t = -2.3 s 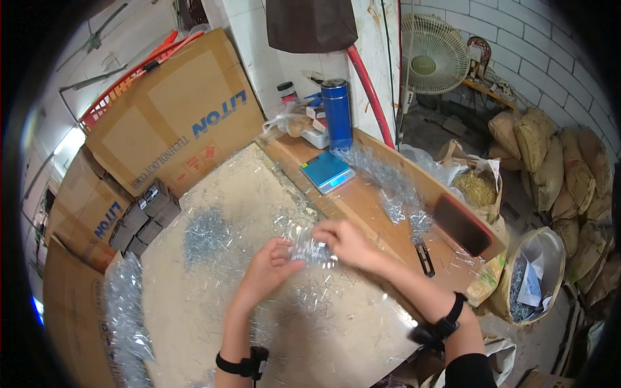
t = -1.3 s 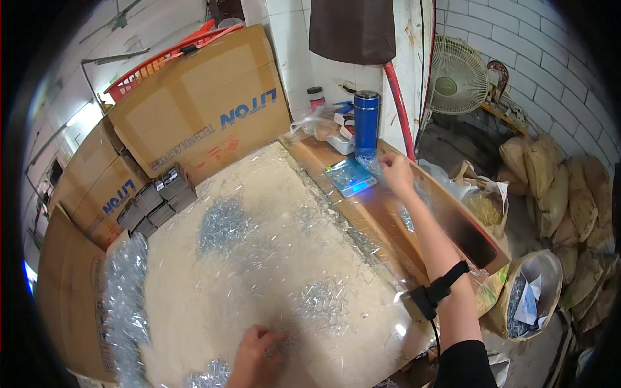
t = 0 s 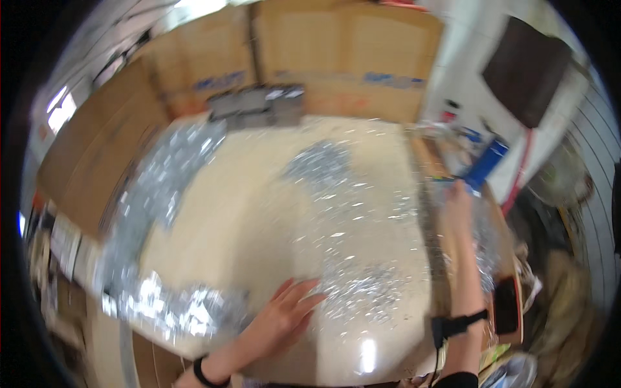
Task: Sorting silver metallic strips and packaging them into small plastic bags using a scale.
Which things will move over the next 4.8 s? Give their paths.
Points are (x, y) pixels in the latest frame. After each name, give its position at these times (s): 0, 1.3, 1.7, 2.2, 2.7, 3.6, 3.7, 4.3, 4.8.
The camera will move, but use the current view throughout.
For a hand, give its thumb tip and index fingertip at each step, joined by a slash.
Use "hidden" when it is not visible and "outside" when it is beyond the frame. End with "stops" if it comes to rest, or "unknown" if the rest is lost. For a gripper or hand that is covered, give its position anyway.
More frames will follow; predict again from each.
small clear plastic bag of metal strips: hidden (227, 296) (221, 303) (231, 309) stops
small clear plastic zip bag: hidden hidden hidden hidden hidden (448, 300) (445, 301) outside outside
bunch of loose silver metal strips: (364, 294) (358, 294) (361, 296) (371, 297) (351, 300) stops
left hand: (309, 314)/(323, 297) (252, 316)/(240, 298) (244, 317)/(230, 299) (356, 328)/(361, 301) (347, 268)/(355, 253) (307, 294)/(315, 277) (316, 318)/(324, 299) outside outside
right hand: (451, 191)/(452, 190) (365, 292)/(366, 274) (394, 250)/(399, 246) (388, 294)/(384, 288) (426, 260)/(424, 250) (443, 304)/(454, 301) (442, 308)/(449, 306) outside outside

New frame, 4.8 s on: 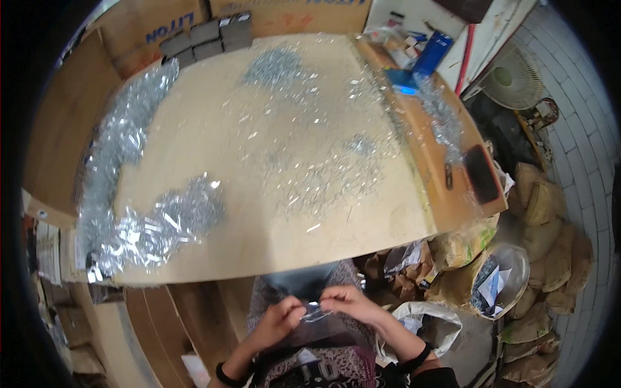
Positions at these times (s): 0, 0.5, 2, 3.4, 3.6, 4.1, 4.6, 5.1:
bunch of loose silver metal strips: (325, 184) (325, 184) (317, 300) (320, 312) (324, 312) hidden hidden hidden
left hand: (303, 311)/(300, 316) (299, 305)/(295, 302) (308, 320)/(306, 315) (309, 317)/(307, 312) (314, 320)/(313, 316) (309, 314)/(307, 309) (309, 315)/(307, 309) (306, 328)/(307, 312)
right hand: (320, 302)/(321, 309) (321, 293)/(327, 286) (341, 297)/(335, 288) (327, 313)/(321, 303) (332, 300)/(332, 288) (307, 287)/(297, 264) (335, 299)/(323, 285) (325, 317)/(321, 314)

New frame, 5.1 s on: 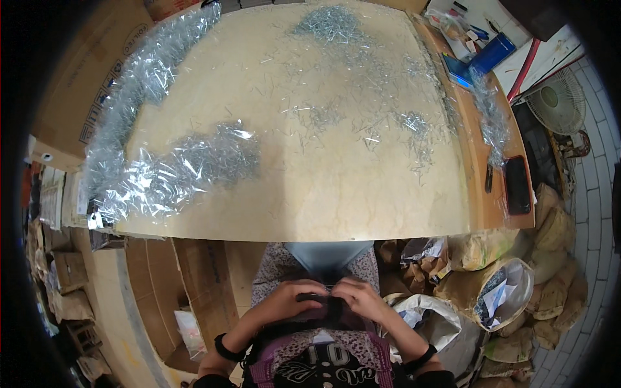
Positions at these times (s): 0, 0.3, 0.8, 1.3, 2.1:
small clear plastic zip bag: (328, 293) (318, 265) (318, 252) (306, 241) (252, 155)
bunch of loose silver metal strips: hidden (318, 267) (318, 254) (306, 244) (252, 157)
left hand: (318, 305)/(323, 288) (325, 285)/(330, 257) (320, 263)/(322, 243) (283, 225)/(310, 224) (261, 171)/(246, 161)
right hand: (338, 296)/(336, 292) (342, 279)/(337, 270) (330, 244)/(323, 232) (324, 238)/(327, 231) (336, 124)/(337, 102)

